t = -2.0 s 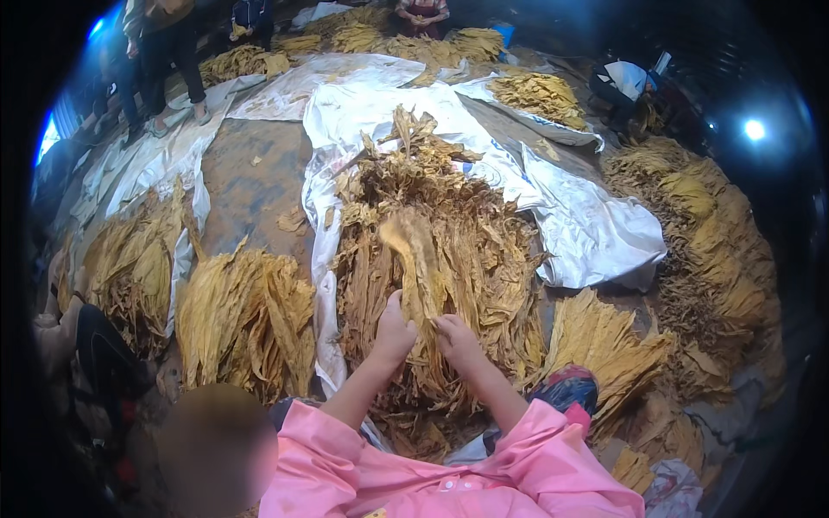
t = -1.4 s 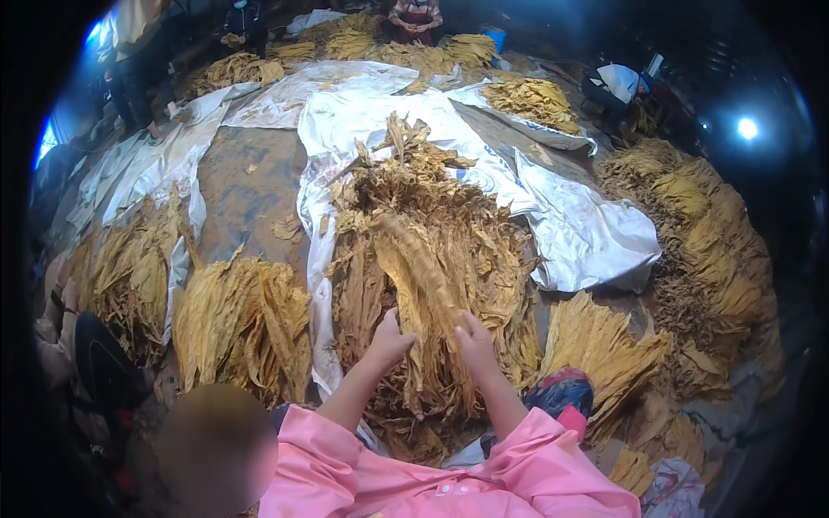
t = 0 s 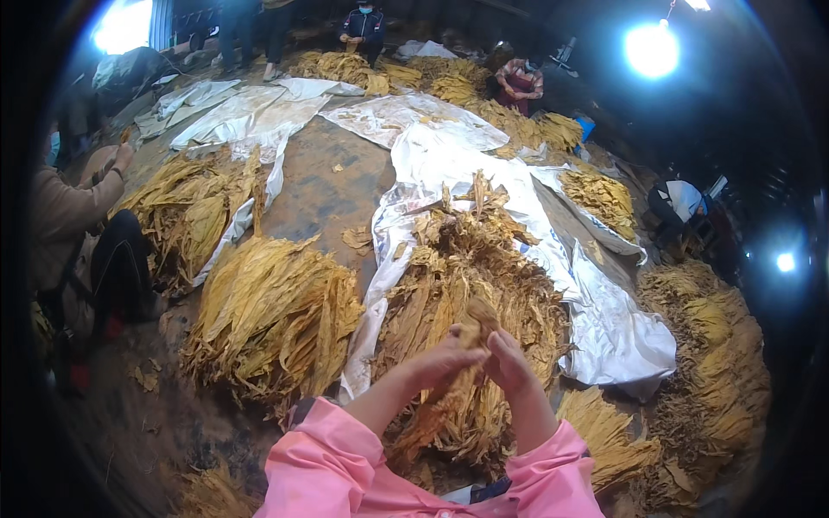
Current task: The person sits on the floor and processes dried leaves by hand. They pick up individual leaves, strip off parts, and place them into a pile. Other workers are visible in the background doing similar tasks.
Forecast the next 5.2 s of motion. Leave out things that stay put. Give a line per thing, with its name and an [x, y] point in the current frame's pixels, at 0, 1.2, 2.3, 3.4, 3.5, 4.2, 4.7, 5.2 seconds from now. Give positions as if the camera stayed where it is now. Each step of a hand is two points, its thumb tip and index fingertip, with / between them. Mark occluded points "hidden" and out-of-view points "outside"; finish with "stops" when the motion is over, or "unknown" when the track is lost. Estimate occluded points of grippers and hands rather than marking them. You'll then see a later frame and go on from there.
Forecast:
long golden-brown tobacco leaf: [453, 363] [443, 377] [439, 377] [462, 385] [462, 385] [451, 361] [434, 356] [453, 370]
left hand: [480, 351]/[483, 355] [444, 321]/[448, 325] [453, 342]/[448, 330] [453, 351]/[454, 354] [453, 352]/[454, 354] [465, 333]/[446, 324] [470, 334]/[444, 304] [484, 369]/[472, 332]
right hand: [489, 335]/[470, 321] [487, 367]/[481, 355] [455, 391]/[450, 393] [495, 383]/[488, 379] [495, 384]/[487, 379] [471, 396]/[468, 393] [449, 407]/[445, 401] [475, 323]/[491, 306]

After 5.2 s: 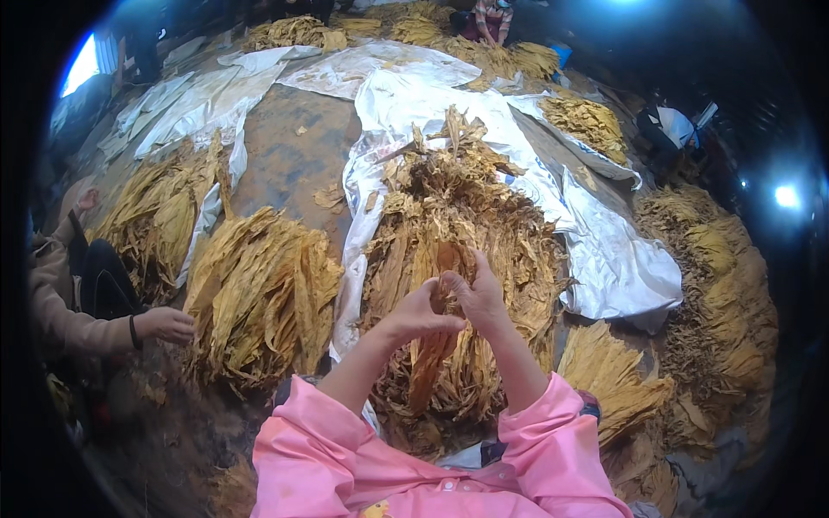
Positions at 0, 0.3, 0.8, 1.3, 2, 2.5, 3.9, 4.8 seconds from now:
long golden-brown tobacco leaf: [439, 324] [431, 339] [436, 347] [429, 329] [474, 272] [690, 387] [608, 449] hidden
left hand: [465, 323]/[449, 281] [463, 317]/[458, 308] [472, 320]/[462, 330] [426, 269]/[431, 275] [359, 238]/[375, 234] [391, 292]/[396, 291] [429, 339]/[429, 342] [448, 341]/[443, 336]
right hand: [446, 272]/[465, 249] [453, 277]/[458, 267] [470, 277]/[453, 281] [492, 302]/[486, 304] [495, 353]/[489, 347] [673, 405]/[672, 404] [570, 479]/[573, 475] [550, 342]/[546, 333]

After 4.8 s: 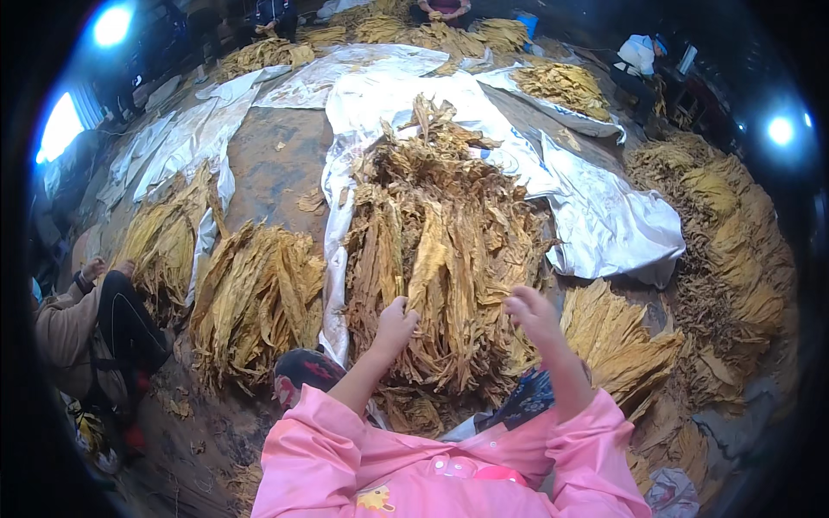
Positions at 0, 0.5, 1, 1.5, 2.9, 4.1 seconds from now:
broad yellow tobacco leaf: [431, 265] [457, 281] [453, 256] [373, 294] [448, 345] [392, 304]
left hand: [416, 313]/[412, 309] [432, 336]/[419, 321] [387, 261]/[377, 256] [355, 237]/[331, 234] [446, 323]/[444, 324] [356, 253]/[342, 245]
right hand: [512, 300]/[511, 292] [455, 305]/[451, 306] [457, 312]/[451, 308] [416, 349]/[408, 345] [436, 325]/[439, 326] [398, 327]/[389, 319]

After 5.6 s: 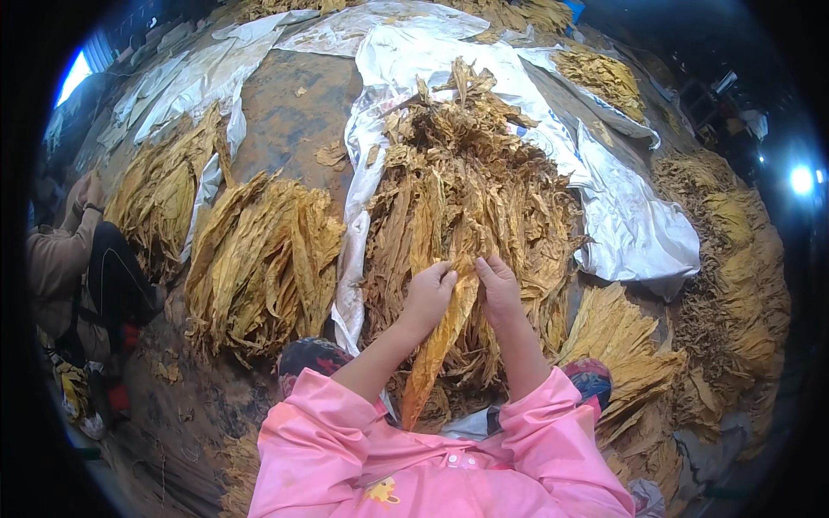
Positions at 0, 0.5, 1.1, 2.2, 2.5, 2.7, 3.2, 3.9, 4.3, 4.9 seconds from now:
broad yellow tobacco leaf: [453, 311] [459, 313] [471, 306] [466, 291] [467, 290] [461, 294] [429, 266] [545, 236] [714, 293] hidden
left hand: [455, 273]/[451, 267] [458, 272]/[458, 268] [466, 281]/[456, 271] [453, 270]/[431, 251] [438, 269]/[441, 256] [435, 265]/[442, 254] [404, 250]/[402, 231] [402, 239]/[391, 226] [403, 252]/[394, 238] [399, 287]/[394, 279]
right hand: [480, 260]/[472, 253] [478, 259]/[476, 251] [472, 272]/[470, 266] [499, 267]/[492, 262] [509, 260]/[504, 258] [503, 267]/[496, 264] [453, 333]/[446, 328] [542, 270]/[535, 265] [697, 314]/[692, 310] [605, 401]/[605, 400]

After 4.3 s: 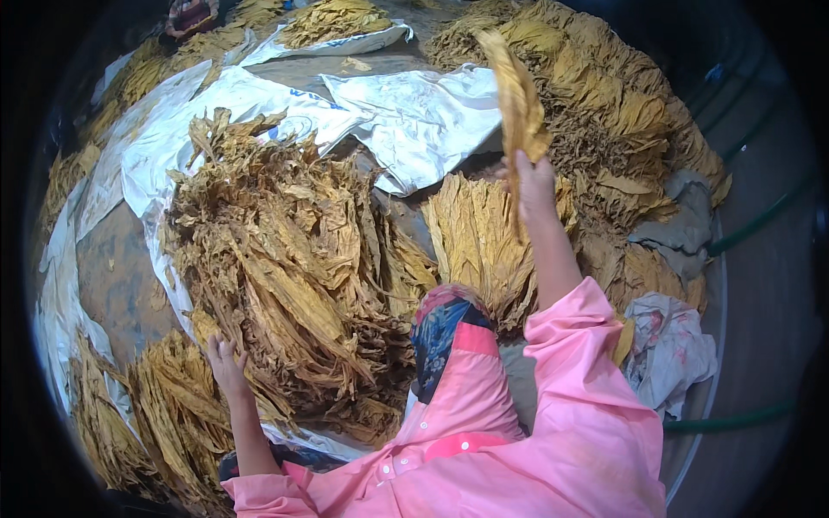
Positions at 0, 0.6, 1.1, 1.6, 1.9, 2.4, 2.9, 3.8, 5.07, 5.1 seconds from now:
narrow orange-yellow tobacco leaf: [298, 311] [298, 311] [298, 311] [298, 311] [261, 262] [227, 291] [187, 395] [256, 405] [261, 382] [260, 386]
left hand: [219, 342]/[212, 334] [248, 364]/[243, 359] [285, 352]/[272, 346] [271, 356]/[262, 345] [271, 351]/[264, 340] [255, 351]/[249, 343] [162, 362]/[164, 353] [277, 344]/[281, 338] [240, 320]/[251, 322] [236, 321]/[247, 324]
right hand: [517, 153]/[510, 152] [531, 277]/[531, 275] [470, 224]/[467, 219] [321, 321]/[315, 288] [315, 292]/[317, 280] [295, 327]/[286, 304] [286, 410]/[262, 400] [242, 336]/[241, 336] [273, 362]/[277, 368] [274, 372]/[277, 377]

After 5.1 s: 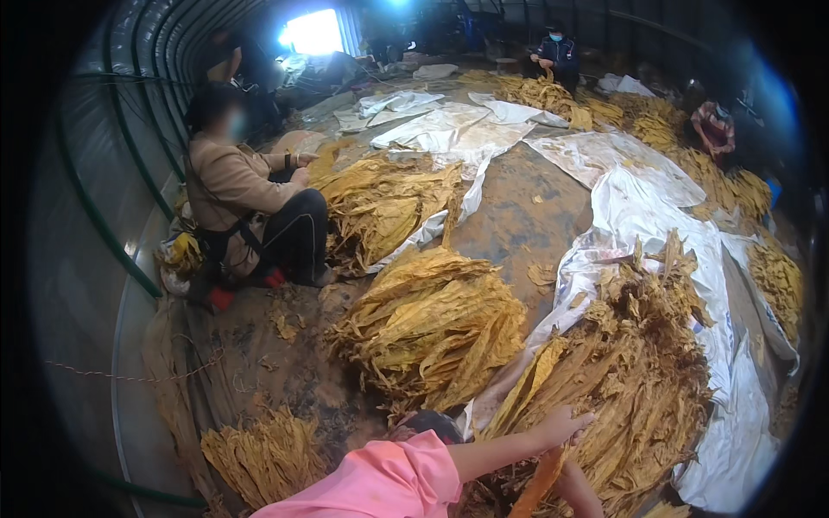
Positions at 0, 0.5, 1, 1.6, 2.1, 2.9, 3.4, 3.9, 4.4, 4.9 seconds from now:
narrow orange-yellow tobacco leaf: [551, 466] [537, 467] [538, 478] [548, 501] [541, 505] [533, 511] [553, 503] [595, 479] [571, 485] [551, 512]
left hand: [594, 419]/[588, 426] [594, 433]/[583, 436] [597, 445]/[593, 437] [602, 466]/[600, 461] [580, 473]/[576, 474] [602, 444]/[589, 453] [597, 415]/[596, 419] [589, 431]/[589, 421] [585, 446]/[581, 441] [585, 478]/[579, 468]
right hand: [551, 463]/[543, 463] [534, 486]/[536, 479] [590, 445]/[584, 442] [600, 454]/[603, 441] [595, 449]/[591, 451] [551, 472]/[549, 473] [558, 476]/[553, 473] [569, 464]/[567, 456] [589, 460]/[610, 433] [604, 457]/[606, 453]

